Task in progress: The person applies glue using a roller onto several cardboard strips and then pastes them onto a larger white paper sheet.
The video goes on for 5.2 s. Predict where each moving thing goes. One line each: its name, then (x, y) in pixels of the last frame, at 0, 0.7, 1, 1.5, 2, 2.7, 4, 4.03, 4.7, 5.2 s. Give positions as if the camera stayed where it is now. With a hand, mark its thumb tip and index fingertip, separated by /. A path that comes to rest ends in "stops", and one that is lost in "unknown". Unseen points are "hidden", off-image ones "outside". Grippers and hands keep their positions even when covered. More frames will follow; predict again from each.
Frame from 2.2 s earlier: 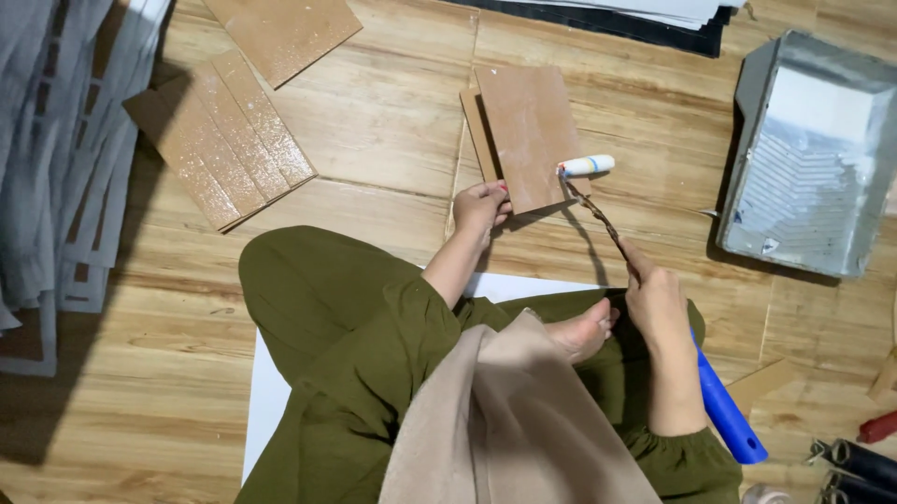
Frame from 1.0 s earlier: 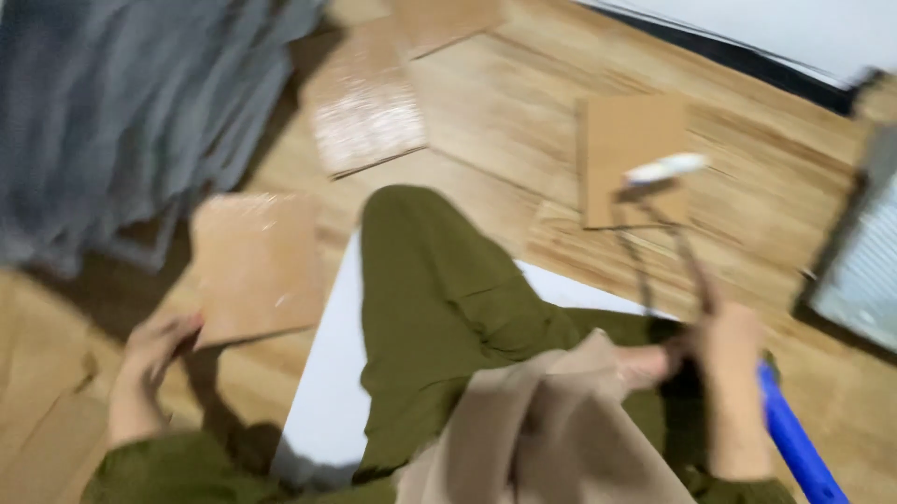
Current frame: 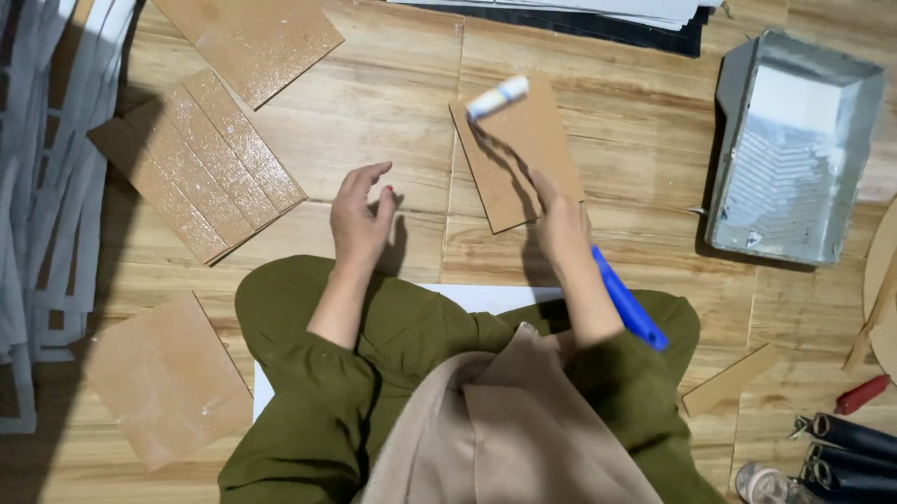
paint roller with blue handle: (554, 203) (578, 181) (594, 243) (624, 301) (623, 302) (597, 318) (584, 288) (576, 276) (629, 306) (615, 303)
left hand: (384, 191)/(386, 166) (374, 188)/(377, 168) (376, 178)/(379, 159) (369, 177)/(372, 158) (365, 177)/(366, 162) (364, 179)/(366, 165) (347, 171)/(346, 155) (349, 171)/(347, 156) (442, 209)/(440, 188) (493, 209)/(480, 196)
right hand: (550, 207)/(530, 174) (577, 185)/(558, 152) (589, 230)/(572, 199) (620, 295)/(602, 266) (618, 300)/(603, 269) (600, 329)/(572, 289) (584, 296)/(559, 256) (580, 289)/(554, 247) (620, 313)/(601, 270) (603, 311)/(594, 274)

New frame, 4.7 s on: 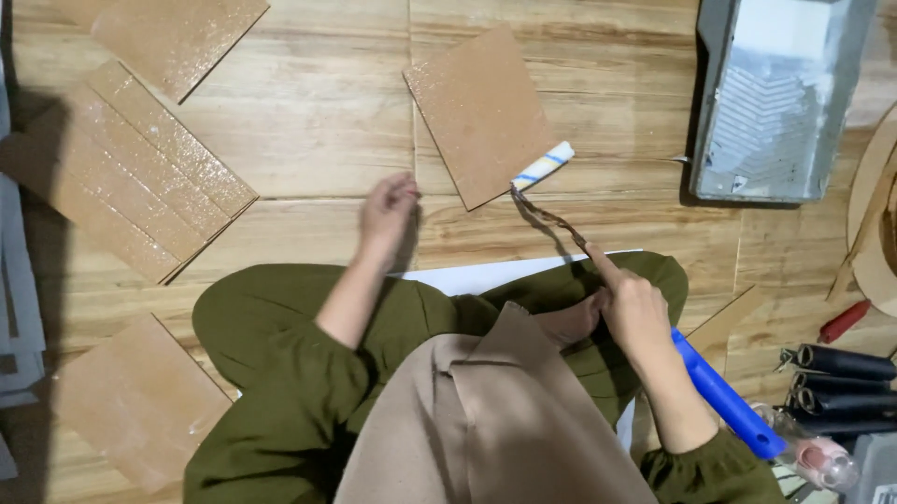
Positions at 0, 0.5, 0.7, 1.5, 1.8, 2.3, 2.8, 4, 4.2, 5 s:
paint roller with blue handle: (617, 280) (602, 277) (602, 277) (592, 281) (618, 255) (786, 147) (773, 186) (549, 219) (537, 202) (561, 219)
brown cardboard rectangle: (482, 118) (470, 110) (469, 110) (404, 114) (296, 135) (277, 139) stops
left hand: (411, 198)/(406, 174) (466, 188)/(452, 175) (477, 179)/(447, 175) (375, 196)/(373, 180) (264, 219)/(270, 202) (264, 194)/(241, 190) (268, 187)/(259, 177) (412, 237)/(412, 226) (404, 231)/(407, 217) (412, 229)/(417, 213)
right hand: (608, 288)/(586, 245) (590, 286)/(578, 248) (591, 284)/(577, 252) (596, 290)/(581, 260) (623, 265)/(607, 234) (780, 141)/(770, 105) (767, 174)/(760, 147) (547, 227)/(519, 183) (535, 208)/(510, 168) (552, 211)/(527, 181)

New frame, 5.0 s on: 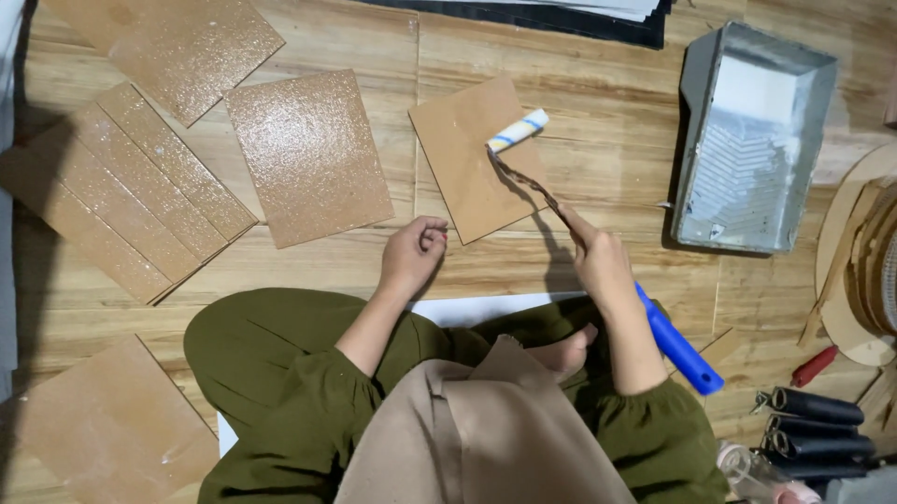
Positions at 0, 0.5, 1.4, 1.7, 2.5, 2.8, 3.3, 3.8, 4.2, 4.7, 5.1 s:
paint roller with blue handle: (586, 238) (553, 258) (521, 206) (575, 332) (556, 322) (589, 316) (575, 295) (589, 292) (584, 289) (584, 307) (583, 282)
left hand: (440, 241)/(445, 226) (437, 240)/(442, 224) (420, 232)/(428, 221) (428, 231)/(435, 216) (413, 229)/(420, 215) (412, 224)/(419, 209) (416, 224)/(422, 211) (417, 226)/(424, 213) (427, 226)/(432, 212) (458, 225)/(438, 217) (449, 223)/(444, 216)
right hand: (577, 230)/(555, 201) (546, 253)/(519, 224) (516, 218)/(492, 185) (564, 354)/(539, 310) (556, 344)/(532, 307) (585, 331)/(565, 294) (571, 302)/(553, 268) (597, 297)/(578, 267) (593, 296)/(575, 262) (588, 312)/(570, 282) (584, 315)/(569, 281)

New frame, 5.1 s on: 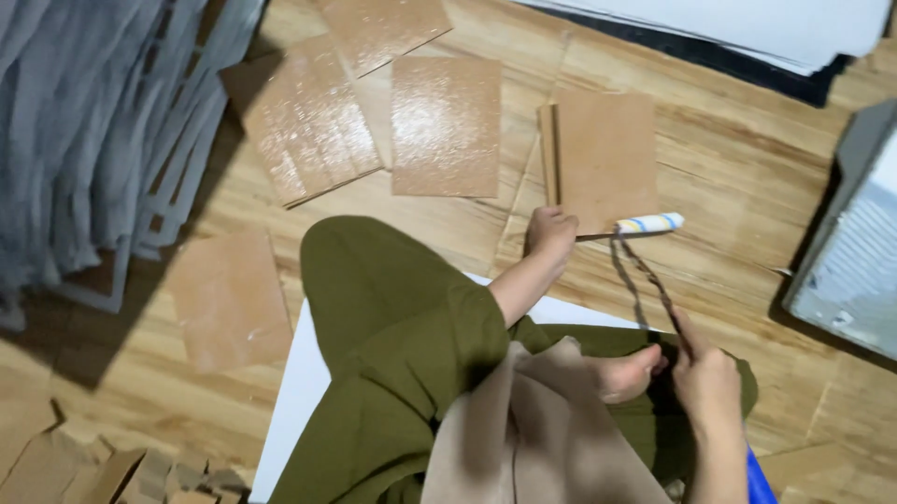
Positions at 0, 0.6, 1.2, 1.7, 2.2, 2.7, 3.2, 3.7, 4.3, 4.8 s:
paint roller with blue handle: (681, 333) outside (885, 339) (867, 322) stops
brown cardboard rectangle: (607, 162) (619, 152) (468, 56) (423, 33) (444, 49) (492, 98) (380, 53) (442, 27) (457, 22) (460, 18)
plain tan cardboard rectangle: (548, 154) (548, 154) (548, 154) (574, 165) (704, 206) outside (844, 423) stops
large white paper sheet: (729, 25) (729, 25) (729, 25) (729, 25) (729, 25) (729, 25) (729, 25) (729, 25) (729, 25) outside
left hand: (574, 219)/(568, 214) (548, 212)/(554, 200) (401, 156)/(391, 149) (390, 152)/(382, 147) (403, 154)/(392, 147) (419, 165)/(408, 154) (387, 154)/(377, 150) (417, 141)/(409, 135) (423, 138)/(417, 130) (424, 136)/(419, 128)
right hand: (685, 349)/(678, 311) outside (893, 363)/outside (605, 221)/(685, 196) (784, 283)/(820, 271) outside outside (673, 90)/(673, 78) (659, 24)/outside (664, 23)/outside

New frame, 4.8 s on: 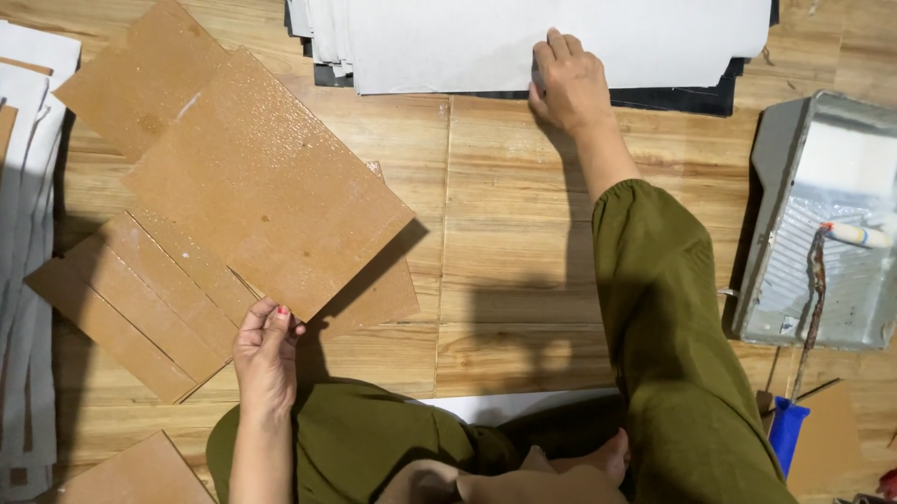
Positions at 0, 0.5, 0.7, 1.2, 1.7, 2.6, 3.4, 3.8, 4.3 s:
brown cardboard rectangle: (269, 185) (270, 189) (263, 195) (266, 199) (254, 177) (236, 164) (226, 185) (232, 179) (441, 212)
large white paper sheet: (558, 39) (561, 52) (559, 48) (566, 57) (566, 166) (565, 241) (562, 262) (559, 236) (586, 258)
left hand: (286, 313)/(276, 305) (285, 316)/(276, 308) (281, 318)/(273, 308) (281, 321)/(271, 311) (273, 295)/(262, 283) (250, 293)/(241, 283) (248, 305)/(237, 299) (246, 308)/(236, 300) (394, 338)/(389, 327)
right hand: (534, 82)/(543, 54) (559, 103)/(549, 107) (556, 125)/(548, 113) (559, 120)/(554, 119) (583, 247)/(582, 242) (577, 320)/(577, 296) (502, 334)/(520, 273) (587, 284)/(625, 253) (532, 303)/(528, 280)

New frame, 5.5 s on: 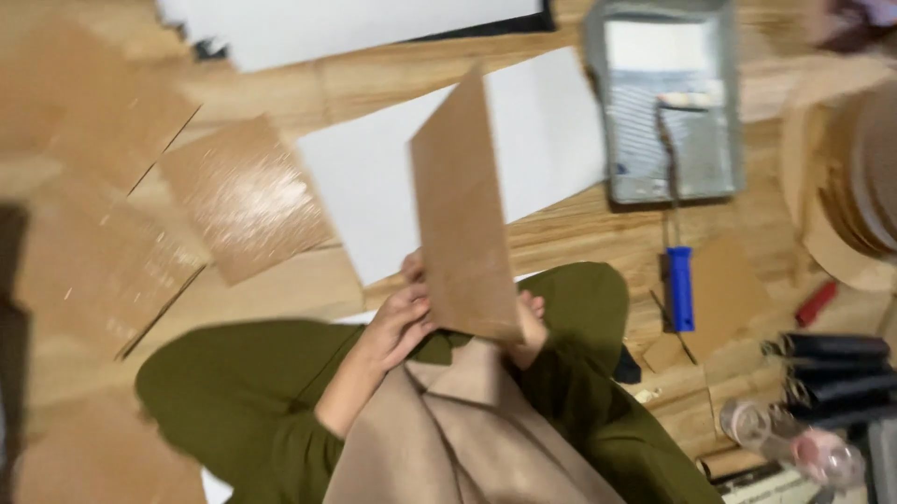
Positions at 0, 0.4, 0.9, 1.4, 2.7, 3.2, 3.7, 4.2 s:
brown cardboard rectangle: (462, 210) (418, 150) (391, 202) (389, 205) (384, 210) (385, 211) (389, 212) (386, 193)
left hand: (430, 300)/(437, 285) (332, 261)/(338, 251) (340, 259)/(335, 240) (356, 267)/(342, 237) (358, 276)/(342, 243) (360, 277)/(343, 244) (364, 271)/(346, 239) (357, 256)/(341, 223)
right hand: (521, 294)/(538, 300) (471, 198)/(471, 194) (451, 218)/(451, 213) (455, 217)/(457, 214) (449, 220)/(451, 213) (447, 221)/(452, 214) (449, 213)/(453, 206) (499, 196)/(507, 175)

